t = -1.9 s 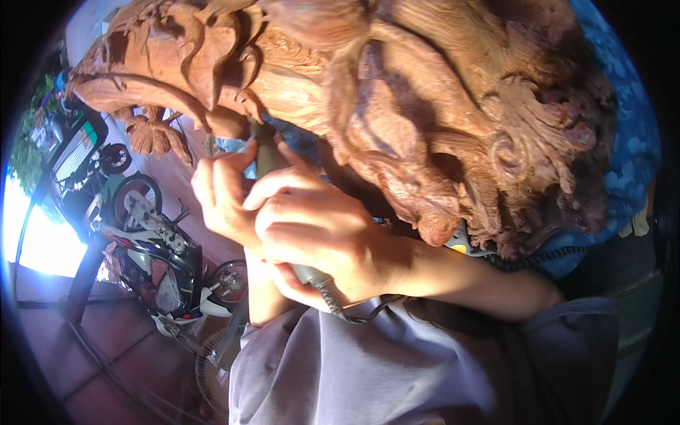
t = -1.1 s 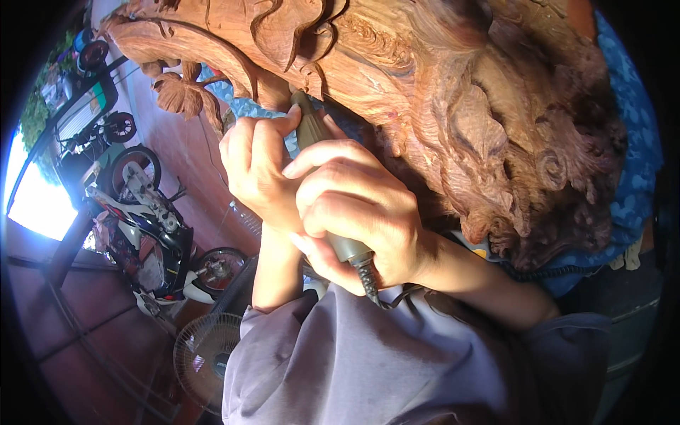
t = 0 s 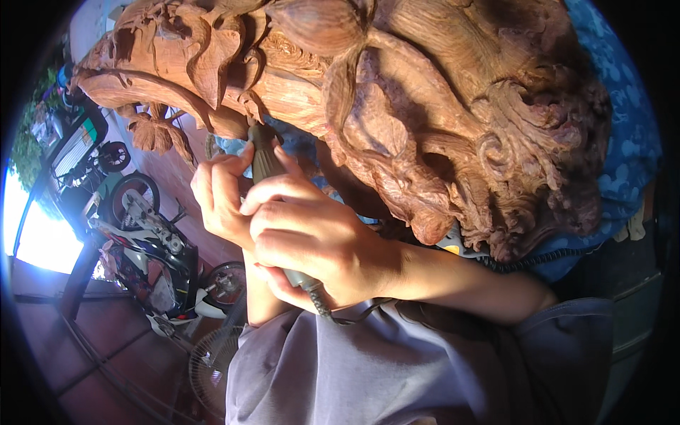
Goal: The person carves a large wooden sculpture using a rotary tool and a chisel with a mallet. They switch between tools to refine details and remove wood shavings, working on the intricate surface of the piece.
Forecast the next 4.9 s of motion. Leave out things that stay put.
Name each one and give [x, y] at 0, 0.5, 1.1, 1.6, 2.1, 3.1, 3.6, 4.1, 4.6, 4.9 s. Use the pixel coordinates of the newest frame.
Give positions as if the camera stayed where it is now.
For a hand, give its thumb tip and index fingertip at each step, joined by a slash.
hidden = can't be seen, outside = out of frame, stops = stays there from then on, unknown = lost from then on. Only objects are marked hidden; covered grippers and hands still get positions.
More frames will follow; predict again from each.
dark corded rotary tool: [278, 202] [281, 206] [274, 220] [237, 232] [229, 218] [259, 223] [260, 260] [229, 209] [217, 213] [205, 212]
left hand: [270, 163]/[252, 155] [272, 166]/[255, 160] [264, 169]/[251, 171] [266, 181]/[243, 174] [256, 155]/[227, 162] [267, 172]/[246, 174] [287, 212]/[262, 217] [270, 163]/[237, 161] [263, 161]/[224, 161] [274, 163]/[227, 161]
right hand: [265, 271]/[273, 264] [273, 277]/[277, 273] [266, 300]/[276, 289] [209, 325]/[209, 307] [227, 307]/[204, 281] [262, 307]/[244, 285] [244, 329]/[250, 313] [204, 280]/[203, 262] [191, 249]/[192, 236] [189, 219]/[193, 210]

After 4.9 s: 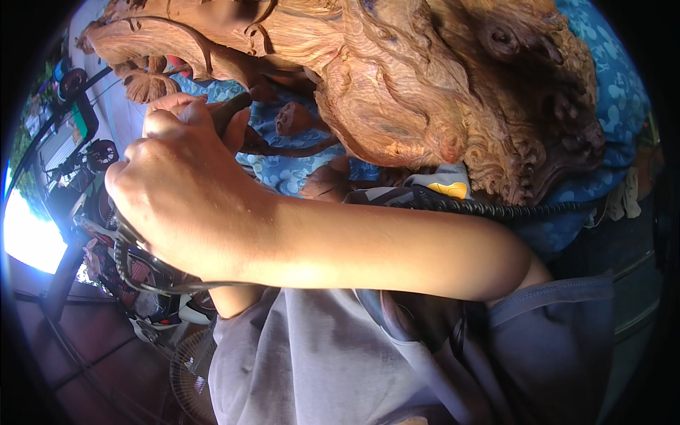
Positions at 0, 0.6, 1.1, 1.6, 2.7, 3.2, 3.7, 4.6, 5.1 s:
dark corded rotary tool: [186, 157] [290, 264] [294, 242] [261, 230] [247, 189] [238, 165] [247, 163] [273, 158] [277, 180]
left hand: [264, 109]/[217, 104] [326, 222]/[282, 229] [320, 195]/[276, 202] [288, 183]/[249, 177] [277, 146]/[241, 144] [277, 119]/[242, 113] [280, 113]/[250, 107] [278, 122]/[261, 117] [289, 121]/[257, 129]
right hand: [169, 170]/[174, 157] [279, 321]/[280, 311] [276, 314]/[277, 303] [248, 293]/[254, 284] [231, 276]/[233, 260] [209, 249]/[215, 233] [215, 248]/[219, 232] [255, 241]/[242, 233] [256, 275]/[264, 260]

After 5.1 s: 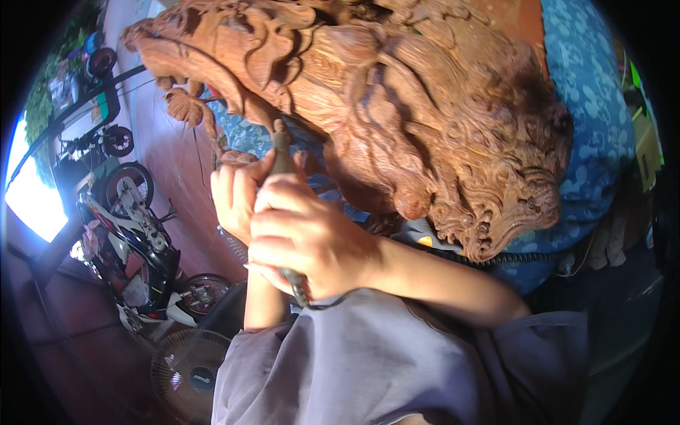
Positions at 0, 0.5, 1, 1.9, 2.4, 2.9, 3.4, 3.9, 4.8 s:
dark corded rotary tool: [285, 202] [258, 188] [263, 186] [271, 253] [355, 313] [136, 205] [148, 86] [166, 51] [175, 32]
left hand: [299, 156]/[274, 160] [281, 151]/[256, 157] [282, 152]/[266, 157] [304, 209]/[269, 206] [356, 256]/[318, 252] [285, 319]/[213, 182] [212, 179]/[205, 98] [238, 97]/[216, 65] [247, 90]/[214, 52]
right hand: [258, 269]/[267, 258] [226, 251]/[230, 239] [233, 252]/[236, 238] [247, 317]/[248, 292] [326, 290]/[312, 254] [169, 219]/[178, 123] [173, 96]/[204, 35] [190, 56]/[213, 24] [185, 32]/outside

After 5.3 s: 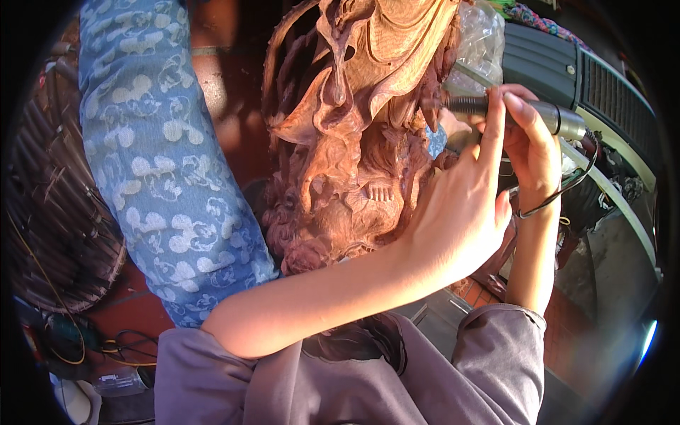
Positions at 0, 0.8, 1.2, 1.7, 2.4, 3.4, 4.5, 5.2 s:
dark corded rotary tool: [521, 114] [523, 121] [526, 121] [527, 121] [525, 122] [532, 125] [531, 113] [528, 123]
left hand: [499, 198]/[482, 96] [500, 209]/[482, 103] [498, 213]/[483, 108] [495, 222]/[461, 120] [483, 216]/[450, 111] [492, 227]/[464, 118] [493, 215]/[475, 99] [480, 225]/[466, 114]
right hand: [514, 96]/[495, 88] [516, 107]/[494, 101] [516, 108]/[497, 100] [481, 113]/[483, 100] [474, 113]/[478, 97] [488, 107]/[489, 96] [502, 94]/[492, 89] [493, 109]/[488, 103]

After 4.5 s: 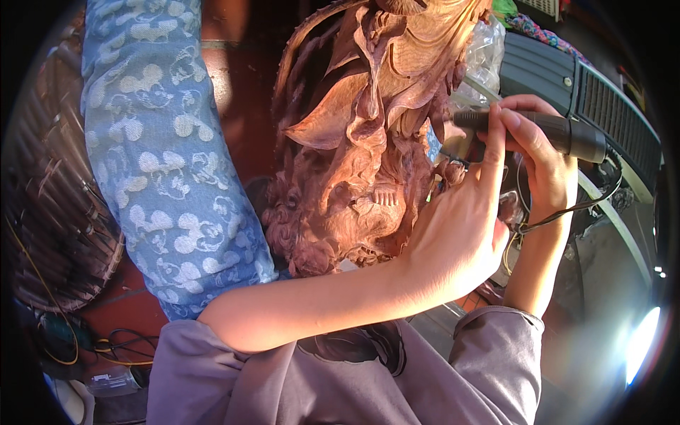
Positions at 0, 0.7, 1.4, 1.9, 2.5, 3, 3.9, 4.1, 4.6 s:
dark corded rotary tool: [533, 132] [530, 140] [520, 119] [516, 141] [530, 139] [527, 147] [525, 180] [516, 173] [527, 113]
left hand: [491, 223]/[483, 115] [479, 232]/[473, 129] [487, 206]/[488, 104] [476, 231]/[482, 133] [477, 224]/[475, 121] [472, 228]/[456, 121] [461, 245]/[467, 146] [455, 241]/[455, 145] [479, 182]/[470, 82]
right hand: [508, 113]/[498, 105] [500, 125]/[493, 118] [511, 105]/[491, 97] [504, 129]/[484, 124] [499, 117]/[492, 105] [484, 118]/[487, 108] [495, 170]/[488, 146] [481, 161]/[474, 144] [503, 92]/[488, 87]

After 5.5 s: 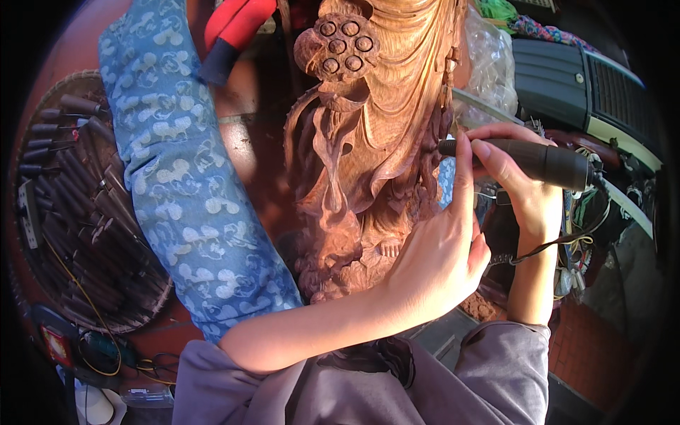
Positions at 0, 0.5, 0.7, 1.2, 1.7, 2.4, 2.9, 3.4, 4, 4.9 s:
dark corded rotary tool: [518, 158] [513, 180] [514, 176] [508, 213] [497, 232] [527, 188] [519, 197] [513, 169] [518, 175] [515, 180]
left hand: [474, 239]/[445, 139] [467, 264]/[437, 170] [468, 251]/[437, 153] [461, 284]/[434, 195] [454, 289]/[427, 202] [481, 286]/[510, 219] [480, 297]/[522, 232] [487, 261]/[511, 183] [492, 263]/[506, 171] [497, 274]/[503, 184]
right hand: [479, 145]/[472, 138] [463, 174]/[464, 160] [466, 160]/[469, 145] [461, 204]/[464, 181] [456, 220]/[459, 196] [516, 185]/[502, 156] [462, 204]/[475, 183] [456, 167]/[469, 153] [460, 163]/[475, 149] [456, 175]/[474, 160]

